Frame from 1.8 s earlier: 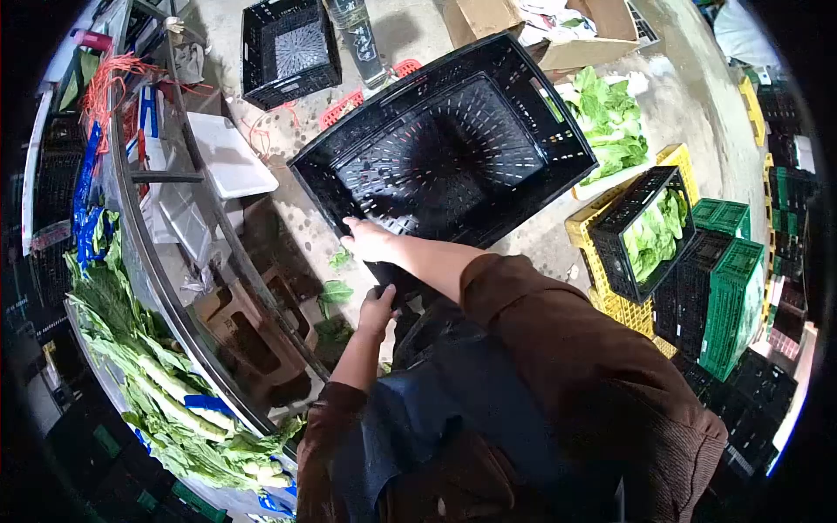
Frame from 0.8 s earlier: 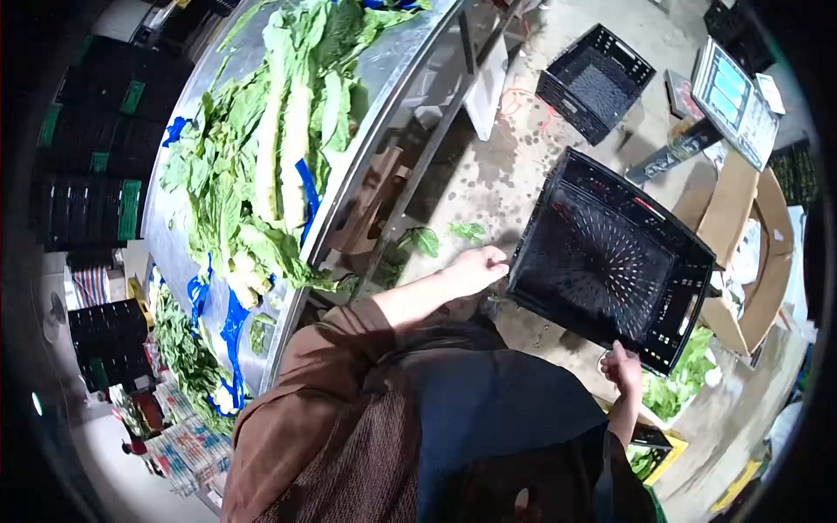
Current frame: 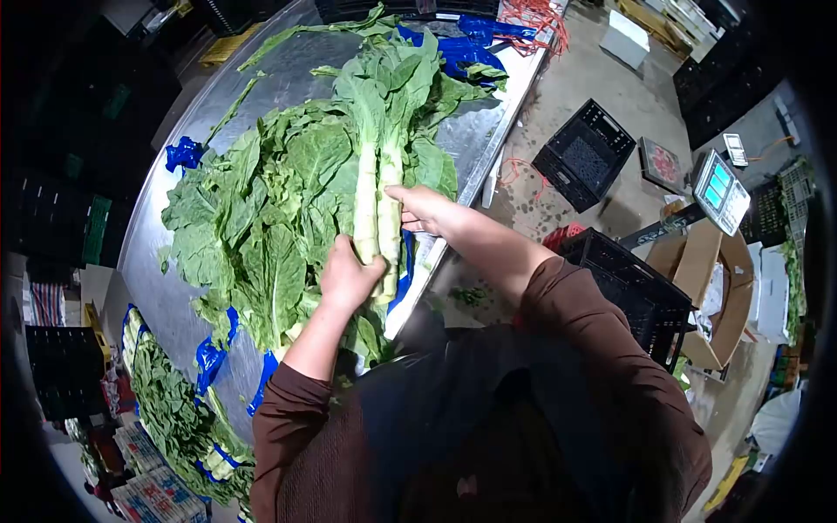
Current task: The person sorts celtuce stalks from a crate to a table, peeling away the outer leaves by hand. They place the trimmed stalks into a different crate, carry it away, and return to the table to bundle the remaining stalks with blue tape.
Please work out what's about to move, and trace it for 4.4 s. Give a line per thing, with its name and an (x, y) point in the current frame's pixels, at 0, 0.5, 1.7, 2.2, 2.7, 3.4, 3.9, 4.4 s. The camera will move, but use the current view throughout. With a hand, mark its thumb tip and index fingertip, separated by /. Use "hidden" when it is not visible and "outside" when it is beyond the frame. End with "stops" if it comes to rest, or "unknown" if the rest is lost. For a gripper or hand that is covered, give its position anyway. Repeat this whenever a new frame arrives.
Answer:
pair of celtuce stalks: (381, 160) (377, 139) (698, 254) (655, 334) (620, 306) (623, 301) (614, 292) (627, 274)
left hand: (379, 259)/(349, 243) (380, 259)/(351, 235) (545, 289)/(552, 218) (465, 221)/(463, 181) (460, 213)/(462, 180) (459, 213)/(462, 180) (463, 213)/(463, 180) (470, 213)/(464, 179)
right hand: (384, 188)/(379, 202) (360, 161)/(357, 187) (672, 277)/(666, 233) (647, 327)/(640, 328) (619, 293)/(609, 297) (617, 290)/(612, 315) (607, 289)/(602, 300) (594, 221)/(592, 215)

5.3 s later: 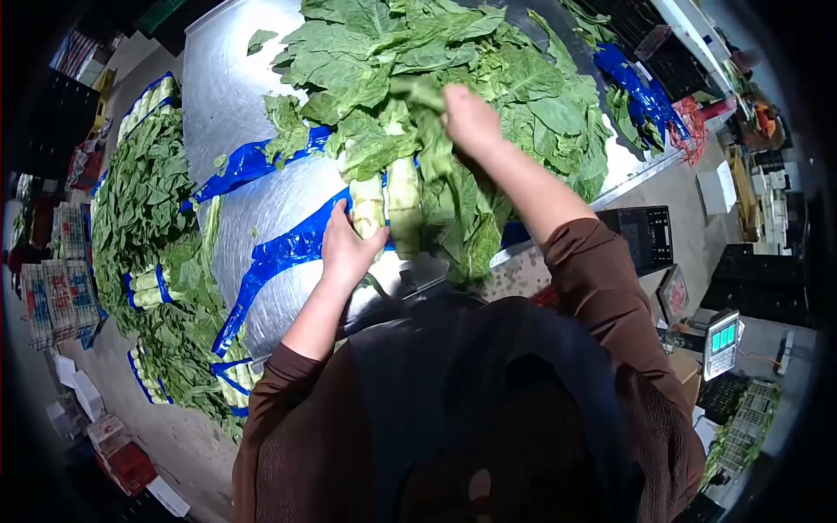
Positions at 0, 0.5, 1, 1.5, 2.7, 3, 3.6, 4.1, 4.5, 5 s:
thick leafy celtuce stalk: (366, 163) (347, 138) (312, 129) (308, 91) (368, 45) (370, 59) (361, 45) (370, 37) (384, 47) (375, 53)
pile of loose green leaves: (504, 111) (495, 98) (501, 91) (567, 64) stops
left hand: (384, 230)/(340, 199) (358, 205)/(350, 193) (305, 221)/(344, 203) (366, 216)/(327, 184) (391, 229)/(394, 174) (409, 197)/(372, 169) (403, 194)/(374, 158) (384, 229)/(402, 180) (378, 239)/(381, 193) (365, 207)/(327, 165)
right hand: (443, 115)/(451, 103) (354, 143)/(356, 104) (438, 51)/(450, 51) (320, 72)/(353, 68) (401, 1)/(331, 40) (388, 26)/(368, 40) (389, 27)/(347, 47) (384, 17)/(341, 34) (355, 30)/(340, 53) (420, 83)/(430, 88)

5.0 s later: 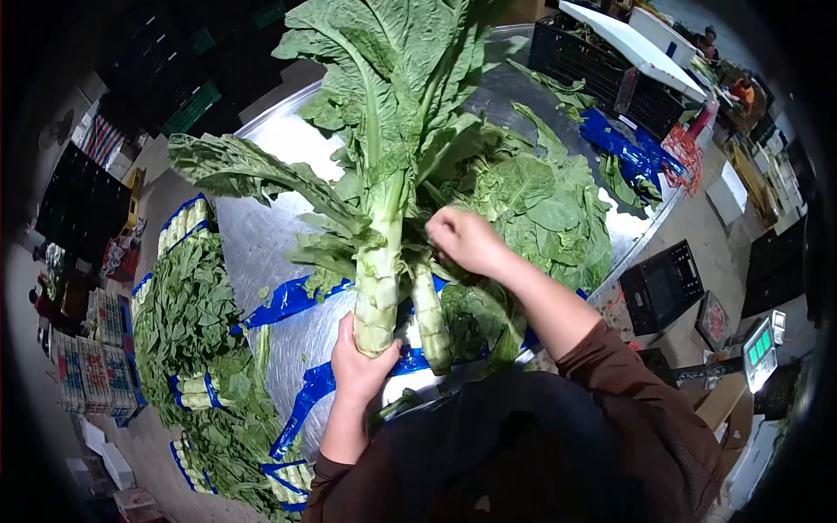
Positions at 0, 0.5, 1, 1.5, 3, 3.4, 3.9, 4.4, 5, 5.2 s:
thick leafy celtuce stalk: (386, 209) (391, 207) (396, 206) (408, 212) (392, 200) (402, 206) (409, 198) (399, 199) (351, 229) (354, 233)
left hand: (398, 343)/(363, 311) (396, 334)/(365, 313) (404, 332)/(370, 308) (410, 338)/(383, 318) (421, 342)/(380, 312) (410, 342)/(374, 312) (406, 340)/(370, 308) (412, 346)/(409, 314) (362, 409)/(389, 341) (370, 419)/(392, 363)
right hand: (427, 230)/(437, 230) (399, 193)/(424, 193) (396, 199)/(420, 173) (382, 242)/(374, 224) (401, 195)/(428, 185) (402, 196)/(430, 194) (404, 197)/(425, 186) (407, 239)/(412, 240) (406, 259)/(403, 222) (397, 253)/(384, 242)

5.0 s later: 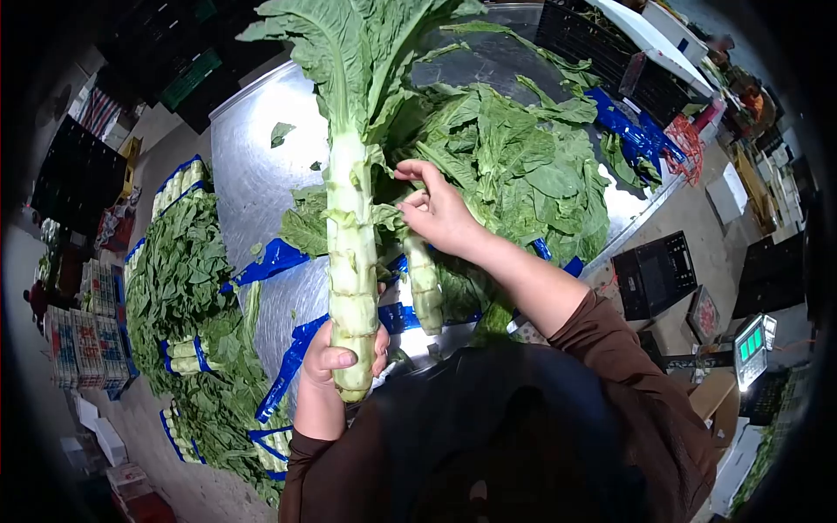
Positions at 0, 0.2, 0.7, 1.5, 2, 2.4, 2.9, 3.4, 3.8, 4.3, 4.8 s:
thick leafy celtuce stalk: (348, 170) (351, 170) (418, 155) (655, 358) (648, 441) (657, 442) (628, 432) (617, 427) (621, 417) (641, 398) hidden
thick leafy celtuce stalk: (416, 251) (416, 251) (416, 251) (416, 251) (416, 251) (416, 251) (416, 251) (416, 251) (416, 251) (416, 251) (415, 231)
left hand: (349, 356)/(380, 290) (357, 368)/(383, 311) (381, 383)/(415, 330) (554, 350)/(613, 321) (635, 402)/(658, 402) (634, 425)/(659, 413) (590, 418)/(609, 395) (587, 414)/(603, 393) (587, 412)/(603, 391) (603, 399)/(611, 381) (446, 315)/(411, 289)
right hand: (402, 207)/(401, 171) (393, 192)/(381, 185) (438, 291)/(449, 278) (633, 388)/(667, 371) (633, 451)/(664, 427) (648, 444)/(655, 437) (625, 438)/(634, 427) (613, 428)/(620, 418) (618, 421)/(628, 411) (637, 382)/(650, 372) (480, 307)/(471, 292)

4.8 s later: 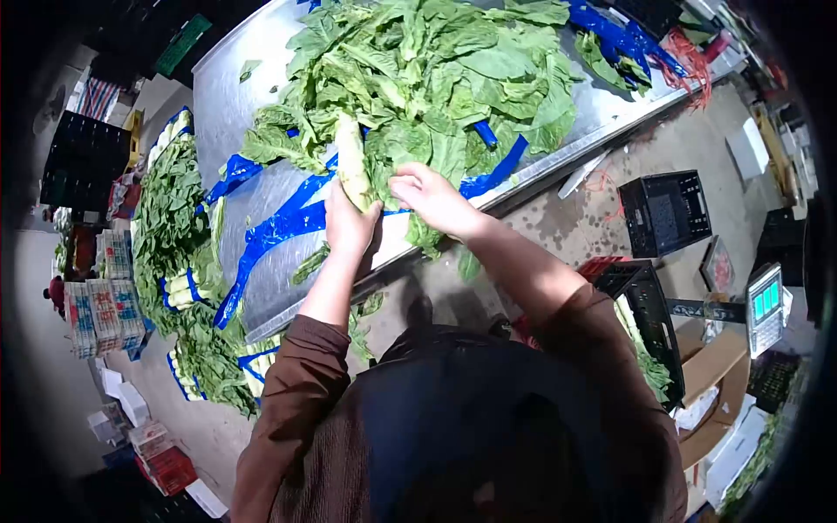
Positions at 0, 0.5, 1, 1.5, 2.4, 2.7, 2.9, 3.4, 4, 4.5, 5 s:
thick leafy celtuce stalk: (347, 124) (314, 119) (207, 143) (248, 130) (248, 109) (246, 112) (244, 104) (242, 111) (251, 83) (239, 106) (226, 107)
pile of loose green leaves: (438, 85) (438, 85) (437, 65) (424, 61) stops
left hand: (376, 205)/(338, 178) (308, 158)/(322, 161) (195, 255)/(231, 230) (278, 207)/(255, 199) (287, 188)/(264, 177) (279, 190)/(254, 181) (275, 185)/(271, 171) (285, 183)/(261, 174) (217, 209)/(279, 166) (266, 194)/(280, 179) (253, 197)/(275, 177)
right hand: (393, 184)/(391, 174) (314, 124)/(315, 136) (333, 82)/(339, 91) (248, 109)/(237, 126) (258, 53)/(232, 79) (253, 75)/(233, 96) (254, 65)/(231, 83) (259, 82)/(241, 95) (257, 50)/(221, 78) (241, 77)/(225, 102) (226, 76)/(217, 99)

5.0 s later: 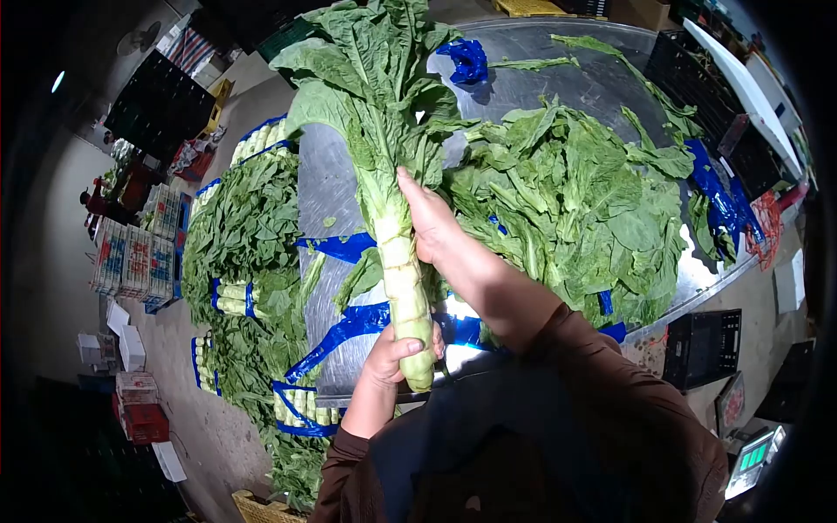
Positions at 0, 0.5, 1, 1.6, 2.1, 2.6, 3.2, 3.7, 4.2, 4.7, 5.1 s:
thick leafy celtuce stalk: (385, 203) (390, 212) (341, 214) (435, 281) (483, 334) (499, 382) (482, 346) (366, 249) (545, 333) (612, 488) (615, 497)
left hand: (415, 343)/(432, 315) (441, 328)/(426, 302) (376, 329)/(336, 309) (377, 363)/(357, 333) (369, 349)/(373, 338) (381, 369)/(388, 349) (364, 367)/(368, 350) (349, 355)/(319, 320) (433, 394)/(427, 347) (575, 459)/(609, 459) (592, 488)/(615, 481)
right hand: (396, 167)/(373, 184) (421, 186)/(414, 202) (419, 244)/(427, 214) (428, 306)/(421, 293) (601, 366)/(607, 347) (638, 391)/(633, 371) (498, 356)/(508, 346) (499, 320)/(532, 280) (514, 438)/(514, 443) (597, 484)/(606, 479) (607, 501)/(618, 493)

